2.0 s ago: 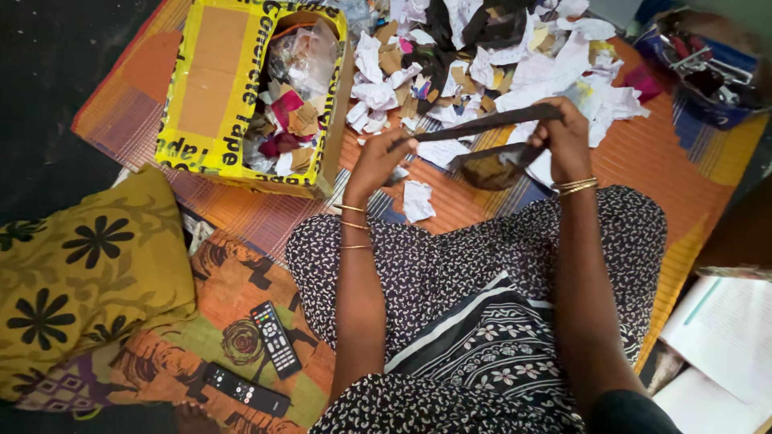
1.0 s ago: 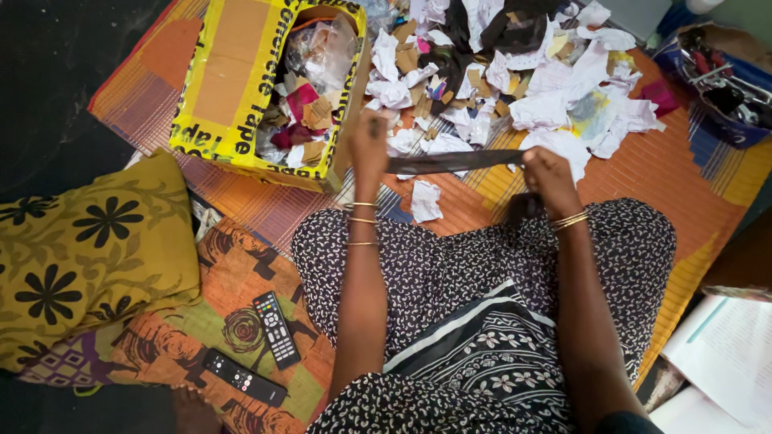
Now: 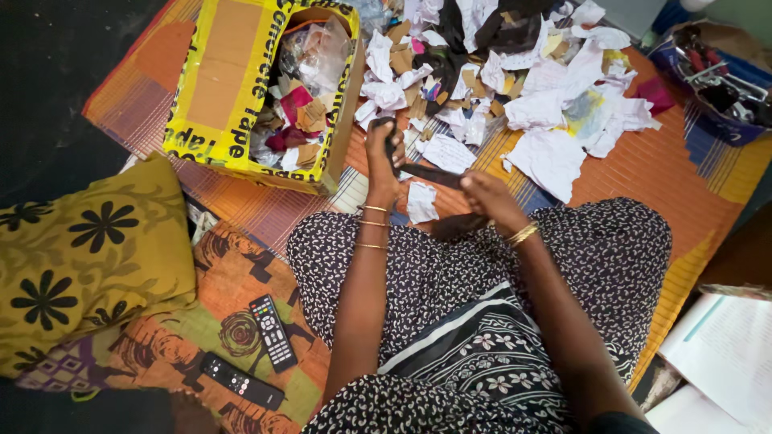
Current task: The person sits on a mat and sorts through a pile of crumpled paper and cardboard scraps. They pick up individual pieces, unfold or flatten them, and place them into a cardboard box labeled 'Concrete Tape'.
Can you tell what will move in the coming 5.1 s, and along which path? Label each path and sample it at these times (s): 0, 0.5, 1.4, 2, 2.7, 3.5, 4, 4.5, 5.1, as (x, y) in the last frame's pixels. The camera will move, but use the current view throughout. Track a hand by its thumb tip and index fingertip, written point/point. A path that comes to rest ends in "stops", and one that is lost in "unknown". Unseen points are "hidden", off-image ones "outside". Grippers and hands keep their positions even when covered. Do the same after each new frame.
dark cloth strip: (428, 176) (510, 183) (467, 174) (399, 128) (315, 130) (312, 141) (310, 148) stops
dark cloth strip: (448, 57) (448, 57) (448, 57) (448, 57) (448, 57) (448, 57) (448, 57) (457, 30) (526, 63)
left hand: (390, 123)/(395, 129) (496, 211)/(487, 196) (468, 171)/(454, 145) (400, 141)/(386, 120) (347, 128)/(322, 135) (314, 119)/(299, 115) (346, 119)/(336, 111) (341, 120)/(333, 112) (359, 120)/(356, 112)
right hand: (464, 180)/(461, 189) (544, 144)/(537, 147) (499, 173)/(492, 172) (502, 173)/(496, 163) (499, 181)/(492, 172) (493, 179)/(487, 174) (457, 113)/(457, 97) (498, 17)/outside (627, 10)/outside

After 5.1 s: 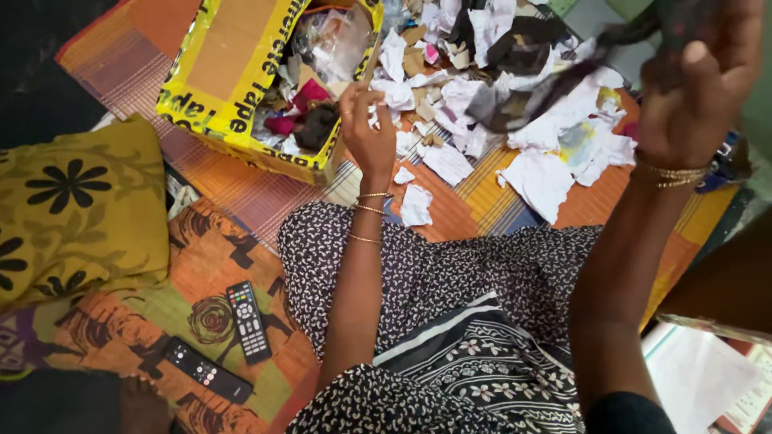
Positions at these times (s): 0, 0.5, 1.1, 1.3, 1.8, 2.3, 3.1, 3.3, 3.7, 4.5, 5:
dark cloth strip: (567, 78) (546, 67) (509, 104) (562, 85) (589, 132) (510, 155) (473, 198) (425, 174) (539, 184) (483, 171) (451, 146)
left hand: (382, 101)/(382, 93) (516, 165)/(502, 111) (482, 141)/(480, 137) (459, 128)/(458, 123) (427, 115)/(422, 120) (462, 132)/(453, 151) (390, 118)/(404, 119) (366, 104)/(378, 107) (503, 215)/(494, 208) (462, 142)/(454, 136) (421, 126)/(440, 131)
right hand: (697, 47)/outside (603, 104)/(598, 29) (565, 98)/(566, 65) (676, 75)/(691, 75) outside (487, 177)/(500, 134) (448, 198)/(443, 201) (469, 191)/(463, 188) (589, 155)/(583, 156) (524, 165)/(516, 171) (491, 172)/(484, 175)

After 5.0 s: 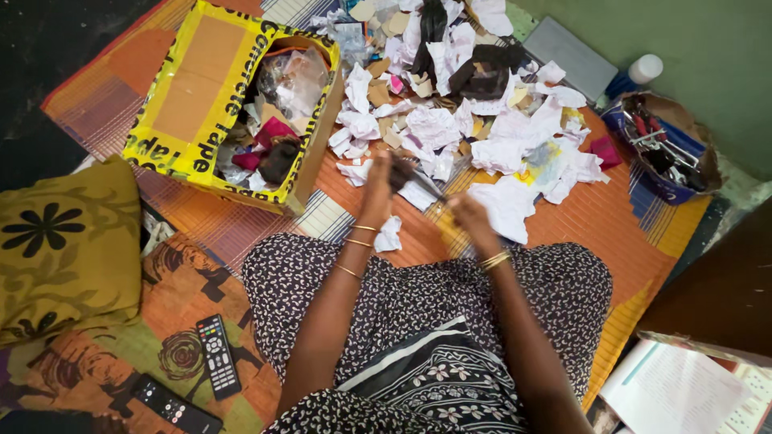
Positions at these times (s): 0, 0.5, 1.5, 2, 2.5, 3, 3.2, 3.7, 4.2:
dark cloth strip: (413, 177) (444, 207) (413, 197) (336, 153) (264, 104) (224, 143) (217, 143) (238, 162) (238, 162)
left hand: (382, 161)/(401, 164) (443, 198)/(439, 196) (398, 178)/(408, 189) (317, 155)/(325, 143) (190, 172)/(188, 166) (184, 171)/(184, 161) (189, 165)/(191, 154) (227, 168)/(227, 161) (398, 182)/(394, 170)
right hand: (451, 200)/(447, 202) (461, 200)/(457, 207) (416, 216)/(416, 205) (353, 170)/(351, 163) (277, 100)/(274, 94) (244, 142)/(226, 132) (256, 143)/(242, 133) (368, 258)/(362, 237) (437, 208)/(431, 197)

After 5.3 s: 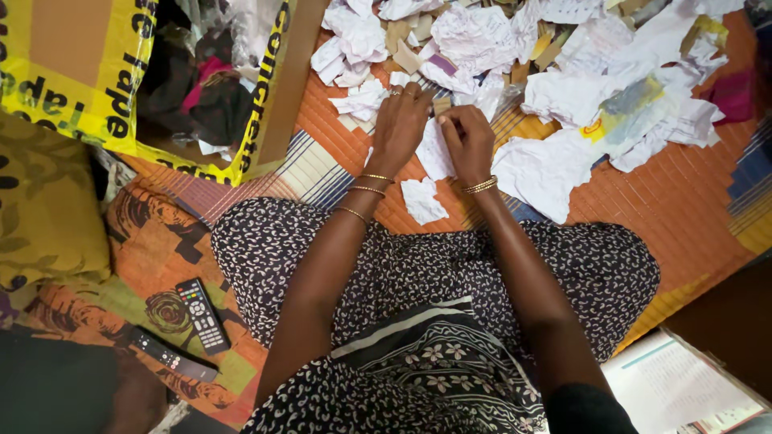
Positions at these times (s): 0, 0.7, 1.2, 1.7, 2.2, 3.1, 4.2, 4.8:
small brown cardboard scrap: (442, 106) (453, 106) (459, 108) (282, 55) (236, 67) stops
bunch of cardboard scraps: (443, 65) (443, 65) (443, 65) (443, 65) (443, 65) (407, 99) (380, 102) (400, 101)
large crumpled white paper: (476, 39) (476, 39) (476, 39) (476, 39) (476, 39) (476, 39) (476, 39) (483, 70)
left hand: (424, 108)/(428, 96) (451, 107)/(449, 102) (456, 113)/(456, 103) (320, 55)/(318, 39) (379, 70)/(371, 53) (419, 95)/(422, 87) (391, 120)/(398, 106) (395, 99)/(397, 90)
right hand: (443, 119)/(447, 118) (465, 108)/(460, 103) (464, 110)/(469, 101) (474, 111)/(471, 108) (447, 123)/(455, 85) (439, 138)/(427, 107) (429, 123)/(416, 101) (422, 126)/(423, 112)

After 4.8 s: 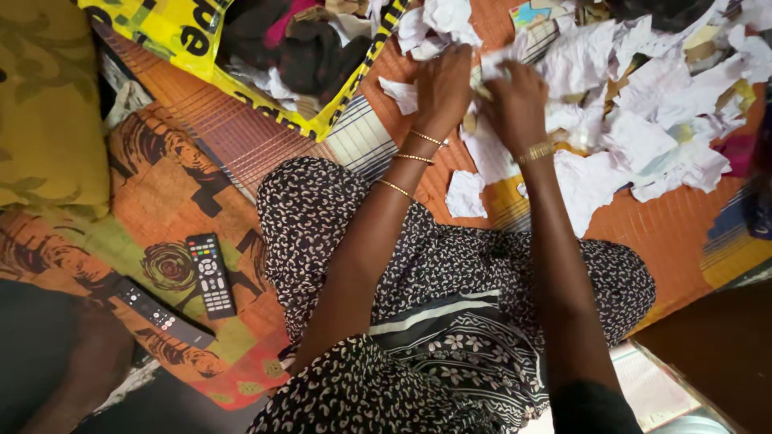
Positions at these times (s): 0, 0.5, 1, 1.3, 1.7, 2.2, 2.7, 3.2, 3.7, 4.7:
bunch of cardboard scraps: (468, 72) (506, 90) (517, 116) (511, 114) (513, 117) (512, 111) (490, 86) (515, 124) stops
large crumpled white paper: (574, 60) (598, 82) stops
left hand: (462, 69)/(467, 59) (503, 82)/(510, 81) (521, 103)/(518, 104) (514, 101)/(511, 101) (509, 98)/(513, 95) (518, 92)/(516, 91) (495, 62)/(490, 60) (522, 99)/(516, 109) (527, 121)/(518, 120) (524, 111)/(516, 115)
right hand: (481, 104)/(487, 90) (537, 124)/(538, 113) (527, 119)/(524, 118) (551, 116)/(544, 118) (522, 123)/(521, 122) (530, 121)/(538, 109) (481, 162)/(494, 145) (518, 135)/(521, 136) (529, 130)/(533, 130) (530, 130)/(542, 122)

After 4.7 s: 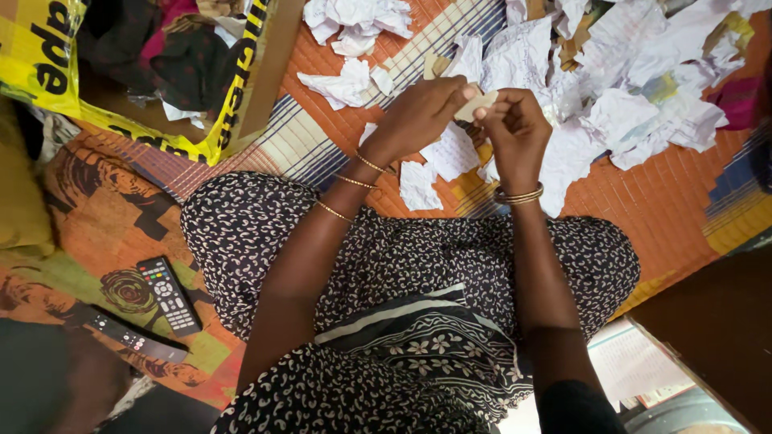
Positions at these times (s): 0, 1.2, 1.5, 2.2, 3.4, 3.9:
bunch of cardboard scraps: (470, 102) (425, 49) (427, 55) (451, 78) (418, 41) (446, 78)
left hand: (467, 93)/(463, 95) (432, 41)/(413, 25) (436, 51)/(419, 35) (448, 75)/(443, 64) (422, 44)/(411, 26) (446, 85)/(442, 79)
right hand: (481, 111)/(492, 100) (452, 121)/(455, 104) (431, 132)/(429, 107) (472, 106)/(469, 106) (444, 123)/(443, 91) (453, 118)/(461, 74)

